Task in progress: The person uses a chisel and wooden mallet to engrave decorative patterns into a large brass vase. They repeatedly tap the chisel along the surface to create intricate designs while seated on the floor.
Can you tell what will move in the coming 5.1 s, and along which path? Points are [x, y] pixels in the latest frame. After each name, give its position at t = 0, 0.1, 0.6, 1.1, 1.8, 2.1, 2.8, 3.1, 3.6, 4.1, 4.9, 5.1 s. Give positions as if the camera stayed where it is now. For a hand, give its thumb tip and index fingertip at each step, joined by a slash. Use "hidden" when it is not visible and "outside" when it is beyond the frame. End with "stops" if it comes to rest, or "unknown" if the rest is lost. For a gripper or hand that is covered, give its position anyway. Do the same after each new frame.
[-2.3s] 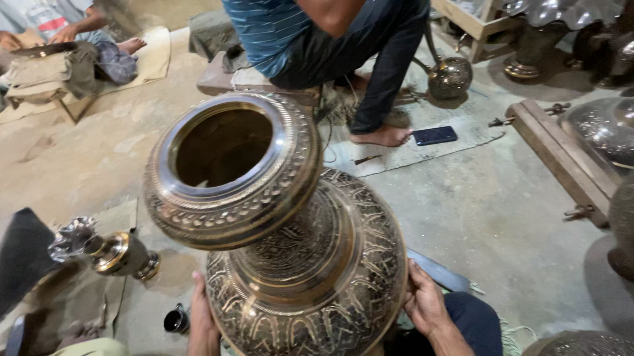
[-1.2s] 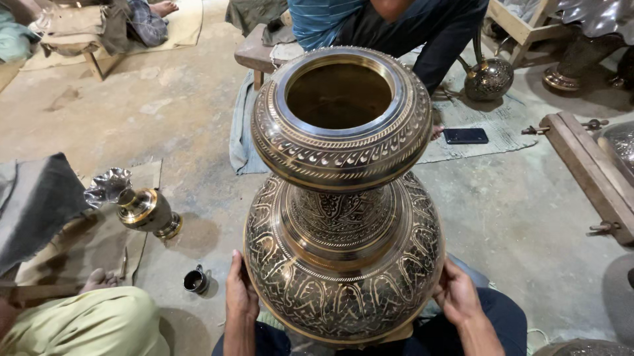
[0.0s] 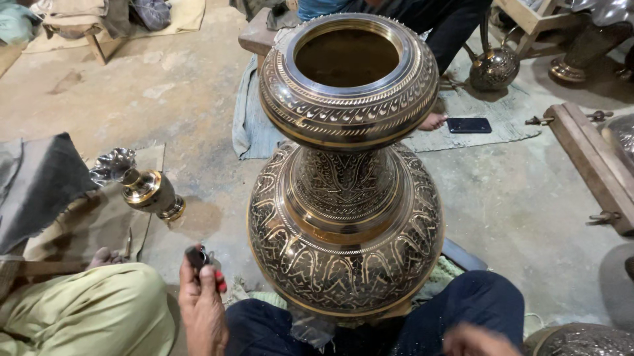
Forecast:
small metal chisel: [205, 266] [204, 260] [295, 232] [344, 236] [350, 254] [351, 254] [351, 262] [353, 264] [343, 260] [346, 252] [331, 242] [329, 236]
wooden mallet stick: hidden hidden hidden [518, 324] [519, 307] [520, 302] [468, 294] [450, 293] [474, 297] [476, 258] [421, 231] [483, 189]
left hand: [209, 267]/[198, 248] [208, 264]/[199, 243] [304, 248]/[304, 217] [340, 266]/[350, 227] [337, 262]/[362, 237] [337, 264]/[362, 237] [340, 267]/[365, 248] [337, 271]/[361, 252] [334, 270]/[356, 244] [333, 267]/[350, 234] [329, 254]/[332, 230] [327, 254]/[324, 220]
right hand: [468, 342]/[448, 330] [471, 343]/[453, 329] [505, 353]/[495, 331] outside/[516, 342] outside/[517, 348] outside/[520, 346] [498, 322]/[471, 339] [465, 336]/[461, 311] [473, 326]/[484, 300] [466, 299]/[473, 284] [474, 266]/[466, 236] [486, 261]/[493, 245]

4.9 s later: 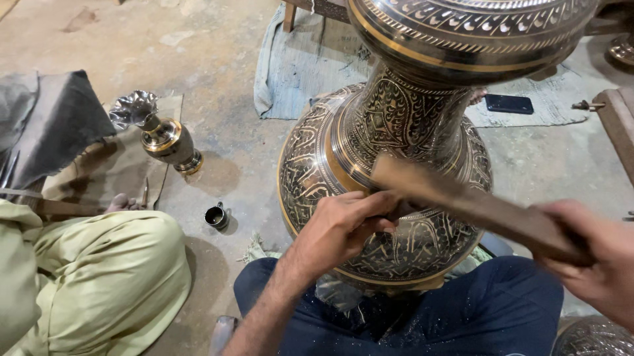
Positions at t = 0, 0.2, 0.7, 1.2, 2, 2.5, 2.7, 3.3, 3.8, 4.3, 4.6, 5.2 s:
small metal chisel: [396, 209] [399, 202] [400, 204] [399, 204] [391, 205] [393, 201] [389, 208] [391, 207] [383, 210] [379, 208] stops
wooden mallet stick: [480, 210] [551, 172] [521, 180] [508, 178] [472, 194] [477, 180] [461, 193] [456, 186] [451, 195] [473, 145] [453, 180] [459, 170]
left hand: [394, 222]/[399, 196] [394, 222]/[396, 183] [395, 223]/[400, 188] [395, 221]/[399, 188] [391, 220]/[390, 192] [389, 223]/[387, 187] [388, 223]/[387, 196] [385, 225]/[384, 191] [382, 224]/[381, 198] [373, 224]/[372, 194] [376, 223]/[374, 192] [374, 228]/[371, 199]
right hand: [542, 251]/[537, 219] [543, 250]/[553, 234] [533, 245]/[533, 229] [529, 240]/[538, 228] [520, 231]/[524, 214] [531, 234]/[520, 207] [521, 230]/[521, 212] [522, 221]/[513, 203] [524, 238]/[517, 215] [488, 223]/[498, 200] [509, 223]/[507, 197] [490, 225]/[506, 206]

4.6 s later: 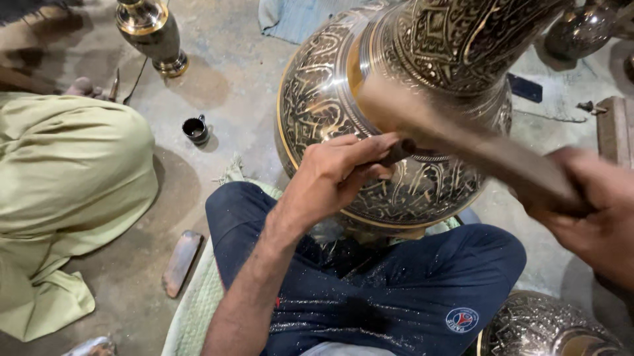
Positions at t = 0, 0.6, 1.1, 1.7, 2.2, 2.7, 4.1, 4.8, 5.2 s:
small metal chisel: [395, 151] [392, 156] [387, 161] [388, 166] [390, 174] [393, 182] [381, 178] [338, 150] [483, 158]
wooden mallet stick: [474, 146] [488, 135] [464, 163] [487, 169] [460, 183] [516, 214] [476, 213] [548, 201] [619, 223]
left hand: [386, 169]/[397, 132] [381, 175]/[389, 142] [380, 171]/[389, 150] [365, 178]/[387, 148] [371, 182]/[396, 162] [374, 191]/[395, 165] [366, 190]/[389, 180] [351, 159]/[365, 139] [463, 162]/[493, 141]
right hand: [517, 202]/[526, 176] [501, 198]/[524, 183] [516, 213]/[525, 189] [514, 216]/[526, 196] [510, 221]/[524, 200] [511, 232]/[525, 212] [515, 237]/[527, 220] [521, 239]/[551, 220] [550, 272]/[570, 247]

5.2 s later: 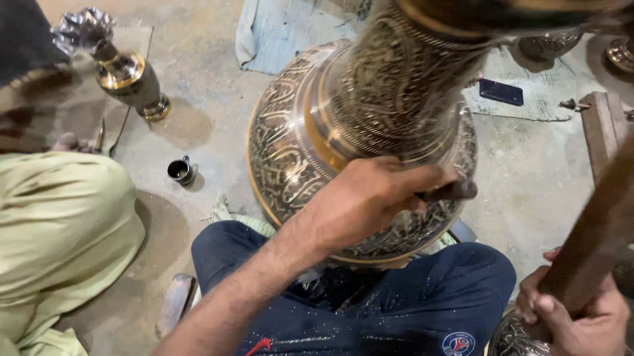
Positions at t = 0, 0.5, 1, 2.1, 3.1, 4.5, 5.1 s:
small metal chisel: [445, 191] [469, 208] [470, 212] [450, 186] [427, 196] [419, 206] [421, 202]
wooden mallet stick: [592, 237] [562, 248] [542, 257] [538, 194] [484, 192] [532, 205] [501, 204]
left hand: [428, 195]/[451, 174] [441, 214]/[482, 188] [438, 219]/[477, 195] [437, 209]/[448, 168] [427, 213]/[426, 183] [415, 224]/[410, 197] [418, 216]/[417, 186]
right hand: [534, 291]/[551, 264] [525, 304]/[542, 274] [511, 290]/[527, 267] [541, 244]/[546, 229] [558, 231]/[553, 208] [558, 205]/[562, 190] [550, 265]/[547, 228]

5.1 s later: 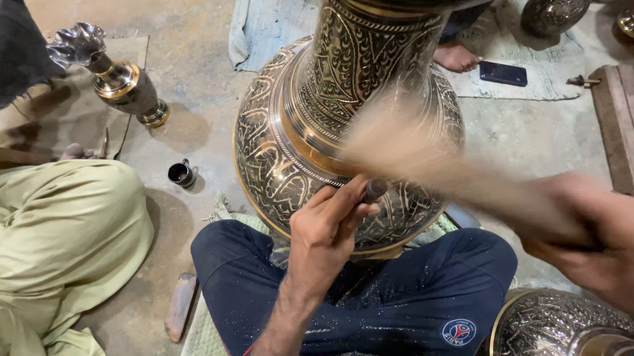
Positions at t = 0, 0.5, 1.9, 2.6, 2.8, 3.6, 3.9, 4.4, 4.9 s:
small metal chisel: [371, 190] [371, 191] hidden hidden hidden hidden [375, 224] [376, 228] [348, 215]
wooden mallet stick: [474, 183] [486, 162] [427, 200] [446, 218] [417, 219] [428, 227] [458, 254] [466, 252] [452, 246]
left hand: [371, 204]/[364, 175] [372, 208]/[363, 179] [368, 210]/[367, 191] [353, 222]/[358, 214] [352, 225]/[357, 215] [351, 233]/[358, 219] [350, 233]/[365, 211] [353, 235]/[372, 211] [361, 231]/[373, 217]
right hand: [525, 241]/[521, 203] [499, 228]/[515, 209] [486, 237]/[500, 210] [482, 249]/[488, 224] [486, 245]/[496, 227] [501, 250]/[498, 227] [506, 275]/[495, 237] [507, 258]/[509, 230] [506, 269]/[503, 246]

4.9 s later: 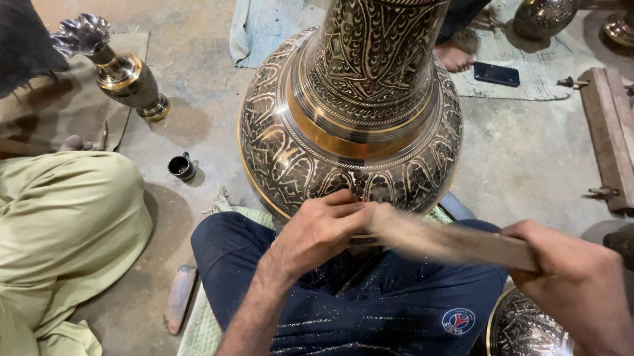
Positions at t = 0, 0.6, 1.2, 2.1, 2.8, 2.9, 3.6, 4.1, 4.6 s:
small metal chisel: [359, 203] [321, 181] [467, 132] [474, 135] [464, 127] [462, 129] [440, 136] [433, 143] [417, 161]
wooden mallet stick: [456, 240] [508, 256] [528, 198] [511, 186] [549, 156] [583, 153] [514, 152] [552, 135] [486, 147]
left hand: [368, 222]/[381, 208] [344, 186]/[348, 174] [442, 149]/[481, 109] [442, 143]/[479, 114] [422, 153]/[459, 112] [425, 154]/[457, 115] [411, 168]/[433, 119] [424, 165]/[425, 124] [427, 167]/[428, 143]
right hand: [509, 263]/[506, 240] [493, 260]/[509, 244] [496, 246]/[500, 234] [535, 225]/[532, 203] [561, 202]/[560, 186] [565, 195]/[558, 175] [565, 179]/[570, 165] [556, 170]/[564, 155] [547, 160]/[549, 139]

